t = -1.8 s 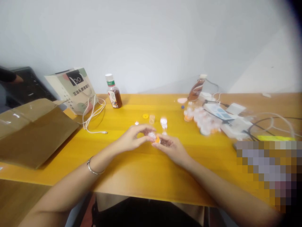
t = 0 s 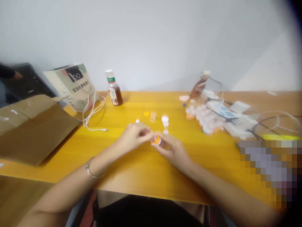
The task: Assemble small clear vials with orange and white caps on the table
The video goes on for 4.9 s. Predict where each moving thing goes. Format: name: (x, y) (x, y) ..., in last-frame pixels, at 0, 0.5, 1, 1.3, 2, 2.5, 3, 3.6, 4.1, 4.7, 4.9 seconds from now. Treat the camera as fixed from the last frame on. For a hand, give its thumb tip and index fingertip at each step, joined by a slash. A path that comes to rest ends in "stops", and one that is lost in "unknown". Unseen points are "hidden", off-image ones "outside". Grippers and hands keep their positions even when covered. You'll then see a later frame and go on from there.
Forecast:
clear vial with orange and white cap: (157, 140) (157, 133) stops
left hand: (156, 134)/(151, 137) (154, 131)/(159, 122) (157, 133)/(157, 125) (156, 132)/(158, 125) (156, 132)/(159, 123) (154, 131)/(161, 124) (153, 128)/(161, 123) (153, 131)/(161, 124) (153, 129)/(154, 117) (152, 127)/(156, 117) (154, 129)/(155, 118)
right hand: (154, 144)/(152, 140) (156, 138)/(155, 142) (155, 140)/(153, 139) (157, 140)/(155, 142) (160, 138)/(159, 145) (159, 140)/(159, 146) (159, 138)/(159, 145) (158, 139)/(157, 144) (157, 139)/(156, 142) (157, 137)/(153, 139) (156, 138)/(153, 140)

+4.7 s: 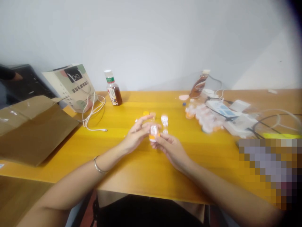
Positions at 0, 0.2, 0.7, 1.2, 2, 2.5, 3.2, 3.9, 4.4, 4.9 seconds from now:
clear vial with orange and white cap: (154, 134) (154, 134) (153, 134) (154, 134) (155, 133) (154, 130) (190, 118) (194, 116) hidden hidden
small white round cap: (136, 120) (136, 120) (136, 120) (136, 120) (136, 120) (136, 120) (137, 121) (137, 121) (150, 145) (151, 144)
left hand: (151, 126)/(154, 117) (152, 129)/(153, 118) (153, 129)/(153, 123) (153, 129)/(156, 131) (156, 136)/(159, 135) (155, 136)/(156, 128) (148, 131)/(150, 125) (136, 123)/(140, 121) (149, 144)/(149, 146) (144, 124)/(147, 121)
right hand: (155, 137)/(152, 139) (155, 138)/(152, 140) (153, 139)/(151, 140) (155, 137)/(152, 141) (161, 133)/(153, 139) (156, 136)/(152, 133) (188, 121)/(190, 119) (194, 116)/(203, 109) (175, 121)/(175, 120) (166, 128)/(166, 131)

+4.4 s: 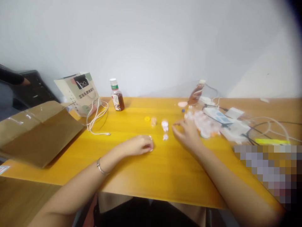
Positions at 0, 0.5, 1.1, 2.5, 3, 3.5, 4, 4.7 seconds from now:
orange cap: (147, 119) (147, 119) (148, 120) (153, 147) stops
left hand: (151, 148)/(151, 150) (146, 129)/(148, 125) (149, 125)/(149, 118) (139, 140)/(139, 142) (154, 142)/(153, 143) (154, 144)/(155, 143) (153, 145)/(153, 145) (153, 146)/(155, 147)
right hand: (174, 127)/(174, 125) (167, 133)/(167, 136) (167, 134)/(166, 137) (162, 138)/(162, 141) (155, 144)/(155, 146) (156, 143)/(155, 147) (156, 149)/(155, 143) (155, 151)/(154, 146)

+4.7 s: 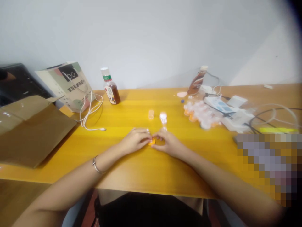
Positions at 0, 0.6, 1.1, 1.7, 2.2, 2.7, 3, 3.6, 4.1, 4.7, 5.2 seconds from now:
left hand: (151, 140)/(153, 141) (150, 143)/(152, 142) (148, 143)/(151, 142) (149, 142)/(150, 141) (148, 141)/(150, 141) (148, 141)/(148, 141) (148, 142)/(150, 141) (144, 150)/(152, 142) (144, 150)/(152, 143) (146, 147)/(150, 145) (150, 143)/(151, 143)
right hand: (153, 145)/(152, 140) (153, 146)/(153, 141) (153, 147)/(154, 143) (153, 147)/(152, 142) (152, 145)/(150, 139) (154, 146)/(151, 143) (153, 146)/(151, 144) (154, 146)/(151, 144) (153, 146)/(150, 144) (152, 147)/(149, 147) (154, 146)/(151, 147)

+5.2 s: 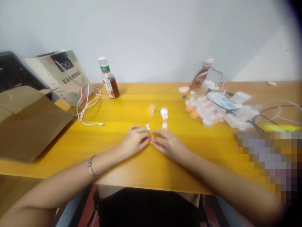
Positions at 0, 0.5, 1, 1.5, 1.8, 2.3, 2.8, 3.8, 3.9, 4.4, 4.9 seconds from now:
orange cap: (151, 140) (153, 134) (153, 133) (155, 133) (154, 137) (154, 137) (154, 138) (156, 131) stops
tiny white plastic piece: (149, 129) (149, 128) (149, 128) (149, 128) (151, 131) (154, 136) (155, 134) (156, 129) (156, 129) hidden hidden
tiny white plastic piece: (148, 125) (148, 125) (148, 125) (148, 125) (148, 125) (148, 125) (148, 125) (147, 127) (151, 129) (154, 131) (155, 131)
left hand: (150, 138)/(151, 139) (148, 132)/(150, 130) (147, 129)/(149, 130) (147, 131)/(149, 129) (149, 137)/(153, 134) (147, 137)/(152, 137) (146, 139)/(153, 136) (144, 129)/(146, 127) (145, 133)/(149, 130) (149, 140)/(153, 139) (147, 136)/(153, 135)
right hand: (154, 142)/(152, 143) (154, 139)/(154, 132) (154, 138)/(153, 130) (154, 139)/(156, 130) (152, 142)/(154, 133) (153, 143)/(155, 134) (154, 143)/(155, 134) (156, 136)/(158, 128) stops

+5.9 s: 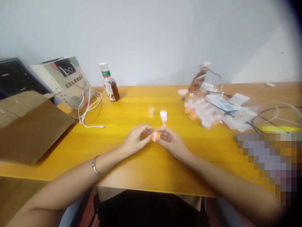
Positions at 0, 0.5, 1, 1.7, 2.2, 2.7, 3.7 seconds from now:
orange cap: (156, 136) (153, 139) (155, 140) (153, 141) (153, 142) (152, 139) (156, 135)
left hand: (153, 136)/(154, 132) (151, 138)/(155, 137) (148, 141)/(153, 141) (149, 139)/(154, 141) (152, 139)/(152, 139) (150, 135)/(152, 135) (156, 138)/(154, 136)

